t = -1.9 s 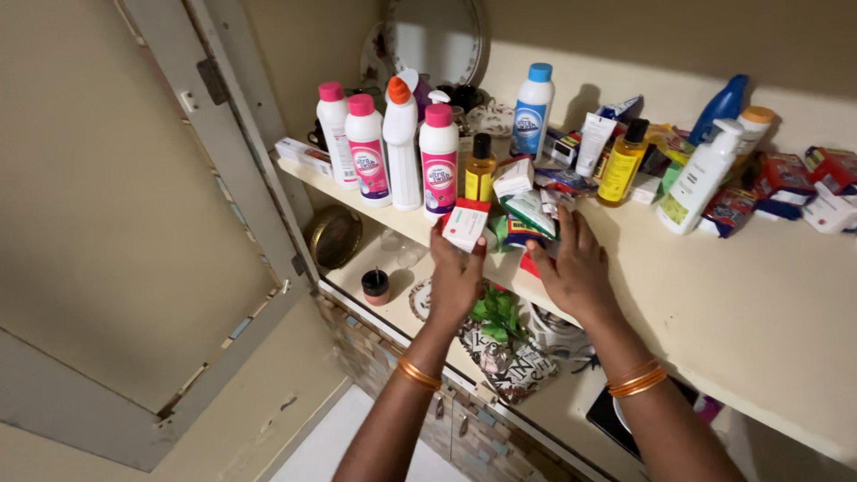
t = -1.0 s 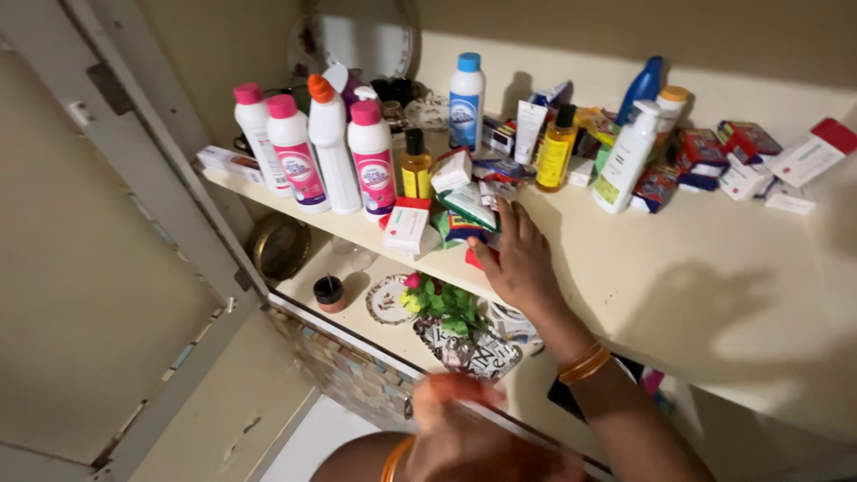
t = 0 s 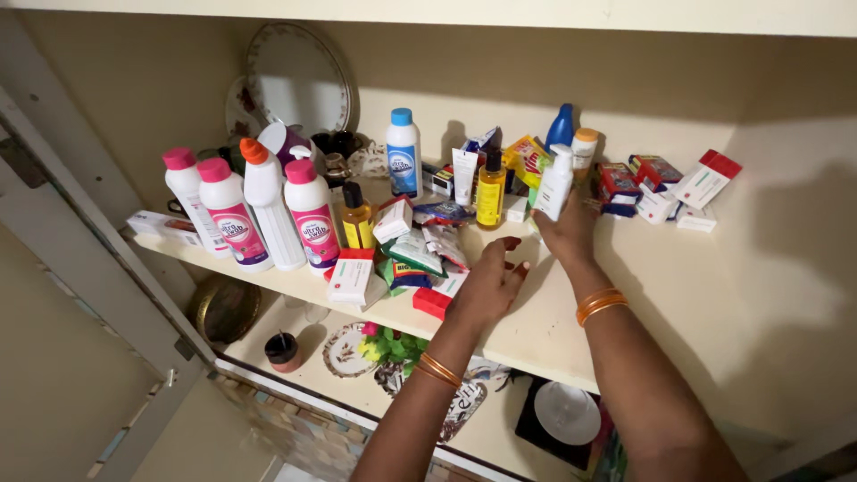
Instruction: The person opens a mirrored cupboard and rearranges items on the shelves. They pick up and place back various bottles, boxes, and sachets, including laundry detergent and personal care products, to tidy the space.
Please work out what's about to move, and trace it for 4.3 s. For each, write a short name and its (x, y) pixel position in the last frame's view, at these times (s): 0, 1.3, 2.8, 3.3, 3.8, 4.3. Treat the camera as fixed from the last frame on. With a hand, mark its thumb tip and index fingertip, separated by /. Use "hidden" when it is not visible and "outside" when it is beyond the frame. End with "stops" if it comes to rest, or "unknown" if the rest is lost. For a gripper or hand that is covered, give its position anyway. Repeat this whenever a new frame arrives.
white hand wash pump bottle: (554, 186) (493, 222) (486, 221) (485, 235) (216, 287) (184, 256)
yellow oil bottle with black cap: (490, 190) (490, 190) (522, 187) (492, 202) (450, 223) (257, 266)
left hand: (526, 266)/(515, 242) (505, 250)/(493, 236) (476, 243)/(475, 221) (495, 269)/(473, 232) (268, 300)/(239, 283) (241, 270)/(206, 251)
right hand: (536, 208)/(559, 184) (534, 201)/(539, 192) (537, 169)/(515, 173) (489, 213)/(507, 191) (441, 214)/(447, 192) (240, 269)/(276, 230)

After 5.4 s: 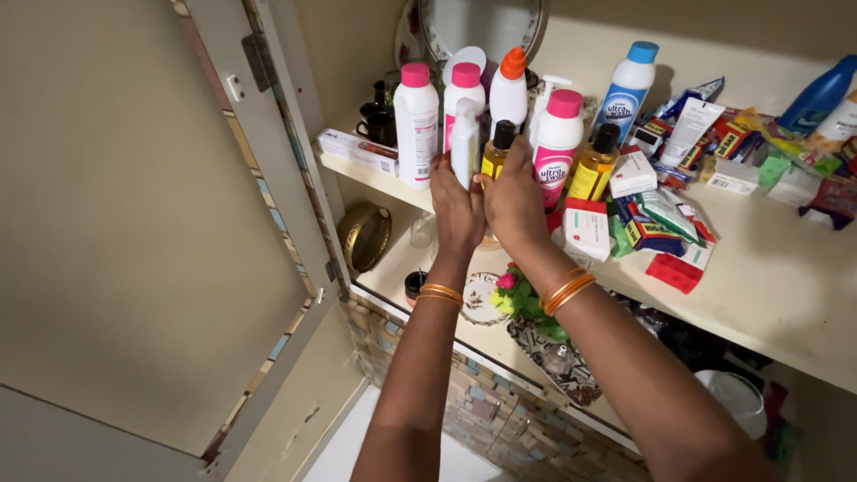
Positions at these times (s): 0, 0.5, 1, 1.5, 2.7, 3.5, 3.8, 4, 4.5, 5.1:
white hand wash pump bottle: (465, 145) (473, 158) (470, 153) (472, 151) (439, 187) (430, 212) (461, 276) (496, 309) (497, 331) (488, 337)
yellow oil bottle with black cap: (497, 158) (500, 163) (503, 156) (506, 174) stops
left hand: (475, 179)/(447, 154) (487, 193)/(437, 160) (493, 192)/(444, 152) (496, 188)/(436, 161) (466, 203)/(445, 192) (453, 232)/(434, 214) (480, 293)/(459, 266) (507, 338)/(491, 304) (476, 353)/(458, 328) (448, 356)/(440, 334)
right hand: (479, 177)/(520, 136) (497, 192)/(528, 125) (508, 204)/(498, 156) (519, 211)/(521, 163) (719, 217)/(730, 180) (724, 226)/(728, 207) (590, 342)/(587, 321) (528, 356)/(532, 288) (492, 338)/(502, 307) (484, 339)/(492, 310)

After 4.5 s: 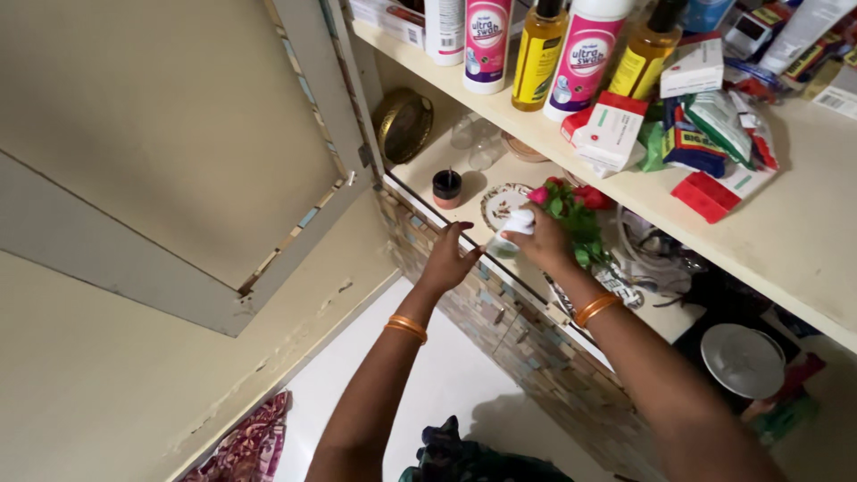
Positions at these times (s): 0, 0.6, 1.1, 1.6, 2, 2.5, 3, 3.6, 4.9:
left hand: (483, 248)/(470, 222) (454, 245)/(449, 224) (649, 192)/(651, 129) outside outside outside outside outside outside
right hand: (505, 238)/(523, 210) (500, 241)/(515, 214) (697, 195)/(692, 107) outside outside outside outside outside outside

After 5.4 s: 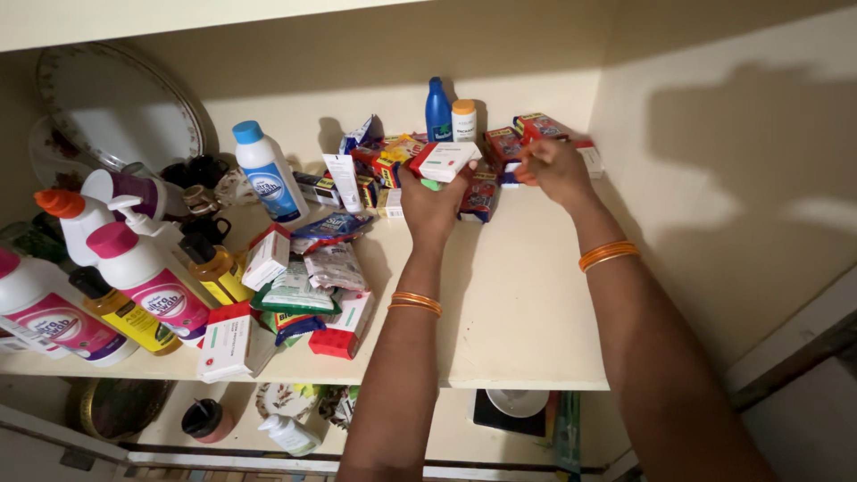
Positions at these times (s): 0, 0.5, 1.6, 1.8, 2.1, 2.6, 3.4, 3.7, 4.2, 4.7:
white soap box with red end: (446, 161) (444, 163) (443, 155) (462, 165) (443, 158) (408, 156) (399, 153) (407, 151) (446, 153) (380, 149)
red and blue Surf Excel bar: (503, 150) (503, 150) (514, 162) (502, 167) (485, 163) (468, 166) (466, 159) (471, 157) (482, 144) (402, 173)
left hand: (473, 164)/(423, 162) (463, 158)/(418, 162) (428, 154)/(443, 159) (433, 160)/(464, 165) (406, 159)/(455, 146) (381, 172)/(416, 145) (364, 173)/(395, 136) (374, 171)/(400, 140) (446, 162)/(431, 142) (419, 150)/(346, 146)
right hand: (520, 158)/(516, 156) (523, 182)/(525, 160) (542, 129)/(548, 123) (530, 134)/(532, 130) (514, 133)/(516, 131) (498, 129)/(492, 133) (487, 161)/(478, 125) (490, 158)/(493, 120) (487, 145)/(504, 117) (435, 174)/(440, 140)

